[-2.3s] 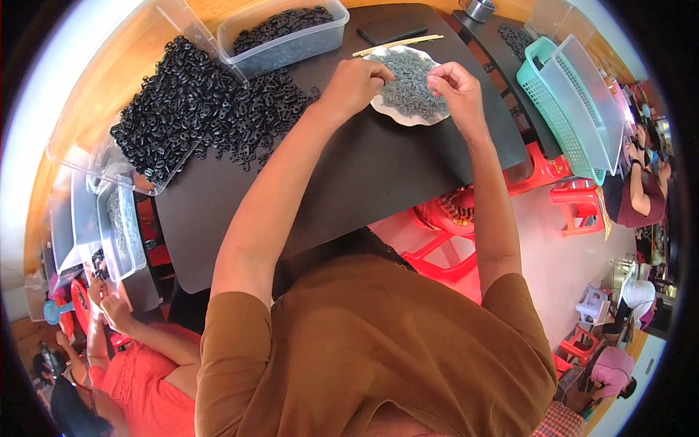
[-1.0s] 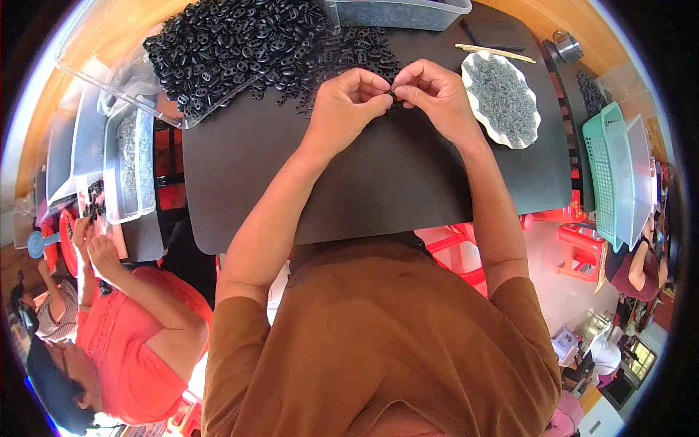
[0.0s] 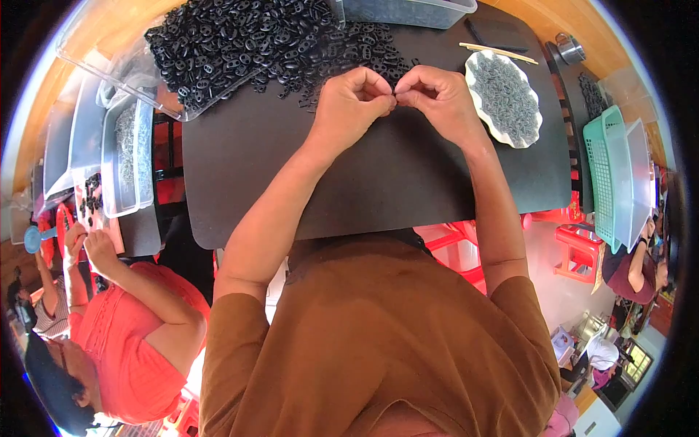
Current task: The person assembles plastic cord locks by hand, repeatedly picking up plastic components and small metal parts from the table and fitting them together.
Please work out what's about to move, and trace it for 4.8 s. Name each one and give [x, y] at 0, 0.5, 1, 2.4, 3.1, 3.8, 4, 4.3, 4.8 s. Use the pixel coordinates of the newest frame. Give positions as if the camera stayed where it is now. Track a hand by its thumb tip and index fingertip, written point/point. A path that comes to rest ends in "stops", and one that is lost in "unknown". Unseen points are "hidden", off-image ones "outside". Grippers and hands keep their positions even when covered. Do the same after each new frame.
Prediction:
black plastic cord lock plunger: [394, 96] [393, 90] hidden [378, 99] [375, 104] [375, 103] hidden hidden hidden
black oval cord lock housing: hidden hidden hidden [362, 92] [360, 90] [369, 99] [373, 104] [371, 104] [372, 114]
left hand: [392, 100]/[386, 96] [378, 94]/[380, 87] [338, 84]/[338, 70] [354, 93]/[360, 85] [356, 96]/[355, 80] [362, 104]/[365, 92] [364, 108]/[366, 96] [361, 109]/[365, 98] [366, 116]/[368, 106]
right hand: [401, 93]/[398, 91] [400, 95]/[398, 83] [389, 126]/[389, 117] [385, 102]/[379, 93] [383, 105]/[382, 99] [378, 108]/[381, 102] [377, 112]/[383, 106] [374, 114]/[381, 106] [379, 119]/[381, 111]

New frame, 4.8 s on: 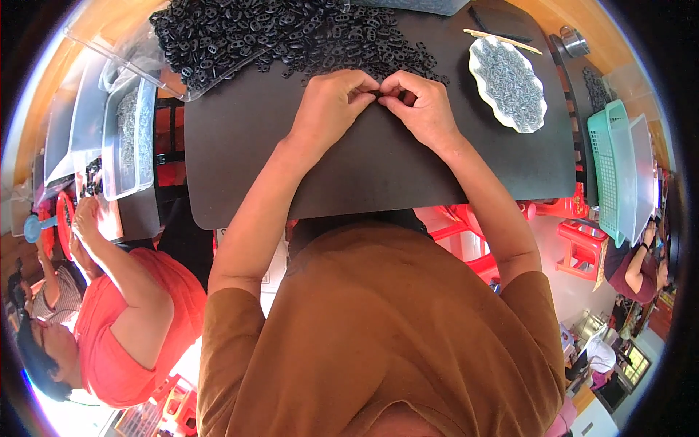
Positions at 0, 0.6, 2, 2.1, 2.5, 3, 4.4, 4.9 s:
left hand: [371, 96]/[373, 87] [372, 99]/[374, 92] [386, 89]/[385, 81] [386, 85]/[385, 79] [389, 74]/[384, 74] [376, 77]/[376, 68] [379, 78]/[379, 68] [370, 65]/[373, 62]
right hand: [383, 100]/[386, 92] [388, 99]/[389, 96] [494, 79]/[495, 75] [496, 78]/[498, 75] [497, 68]/[497, 65] [389, 69]/[385, 68] [392, 67]/[389, 66] [392, 64]/[391, 60]

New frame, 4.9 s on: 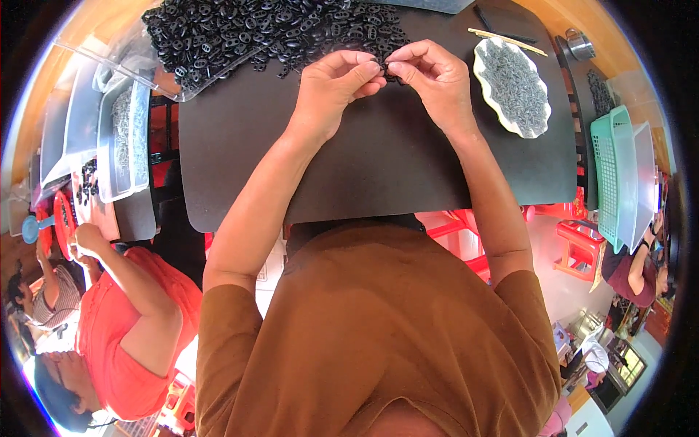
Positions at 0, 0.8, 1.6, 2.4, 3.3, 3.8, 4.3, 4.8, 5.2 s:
black oval cord lock housing: hidden hidden hidden [377, 65] [387, 107] [390, 103] [399, 105] [403, 105] [406, 107]
left hand: [371, 65]/[374, 62] [377, 71]/[378, 69] [377, 70]/[378, 64] [370, 67]/[373, 54] [377, 110]/[378, 102] [383, 108]/[385, 102] [393, 107]/[395, 100] stops
right hand: [394, 64]/[393, 61] [392, 72]/[392, 63] [395, 73]/[395, 70] [385, 83]/[385, 80] [388, 112]/[393, 101] [396, 108]/[400, 102] [406, 110]/[411, 104] [410, 111]/[418, 107] [412, 111]/[417, 108]

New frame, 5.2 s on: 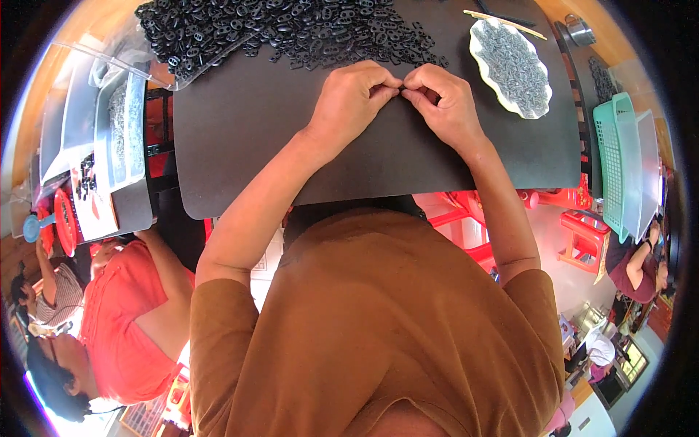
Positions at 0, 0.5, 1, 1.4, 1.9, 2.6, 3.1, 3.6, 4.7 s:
left hand: [392, 90]/[395, 82] [392, 90]/[393, 85] [378, 88]/[377, 81] [380, 91]/[384, 83] [361, 57]/[368, 50] [346, 48]/[350, 38] [344, 47]/[346, 41] [344, 44]/[347, 37] [371, 59]/[371, 54]
right hand: [407, 91]/[412, 87] [408, 92]/[414, 89] [424, 39]/[421, 31] [452, 6]/outside [496, 59]/[496, 54] [500, 59]/[502, 54] [497, 62]/[503, 61] [501, 66]/[507, 66] [399, 48]/[396, 46]

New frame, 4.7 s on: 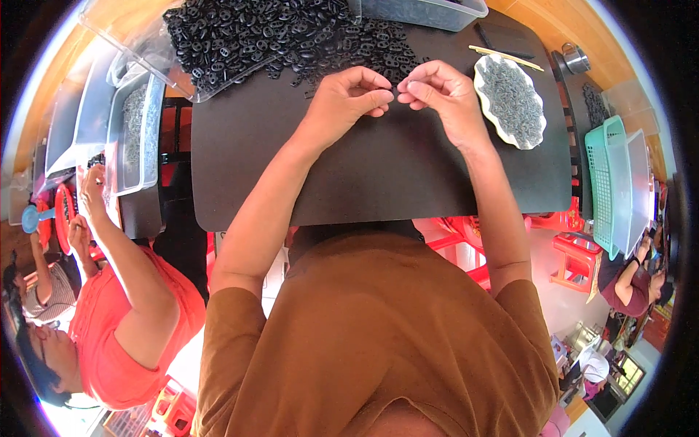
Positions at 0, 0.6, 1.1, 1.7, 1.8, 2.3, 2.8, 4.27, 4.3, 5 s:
left hand: [385, 92]/[385, 87] [386, 92]/[388, 92] [391, 96]/[392, 94] [385, 93]/[389, 97] [387, 94]/[389, 97] [385, 94]/[389, 96] [376, 85]/[378, 78] [377, 91]/[374, 84] [378, 91]/[375, 84] [372, 84]/[372, 78]
right hand: [412, 83]/[409, 81] [394, 95]/[393, 93] [398, 91]/[397, 90] [472, 83]/[474, 82] [498, 83]/[499, 80] [394, 92]/[391, 86] [398, 76]/[395, 76] [388, 87]/[390, 86] [387, 88]/[391, 87] [397, 87]/[390, 75]

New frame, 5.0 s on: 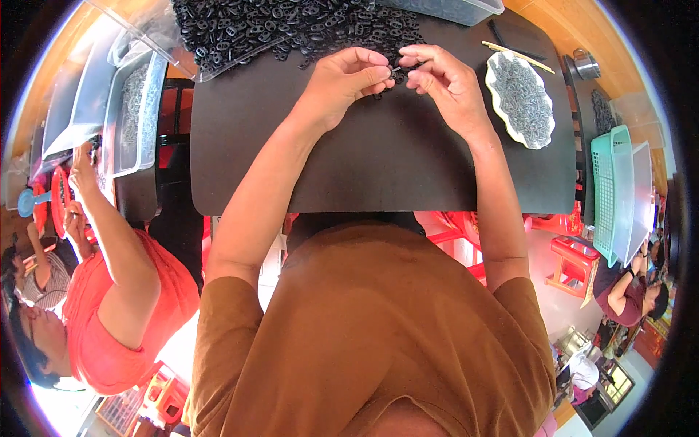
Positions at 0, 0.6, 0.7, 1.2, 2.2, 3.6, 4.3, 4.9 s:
black plastic cord lock plunger: [396, 74] [397, 73] [399, 70] [397, 72] [432, 61] [409, 68] [403, 72] [403, 73]
black oval cord lock housing: hidden hidden hidden hidden hidden [388, 47] [394, 60] [398, 68]
left hand: [384, 70]/[384, 64] [392, 76]/[392, 69] [390, 70]/[390, 65] [389, 68]/[392, 65] [366, 51]/[367, 38] [378, 48]/[381, 42] [384, 64]/[388, 57] [393, 72]/[398, 59]
right hand: [409, 75]/[403, 63] [405, 74]/[402, 64] [407, 70]/[405, 56] [401, 65]/[403, 63] [439, 59]/[435, 55] [415, 68]/[411, 63] [408, 73]/[406, 67] [409, 74]/[406, 66]

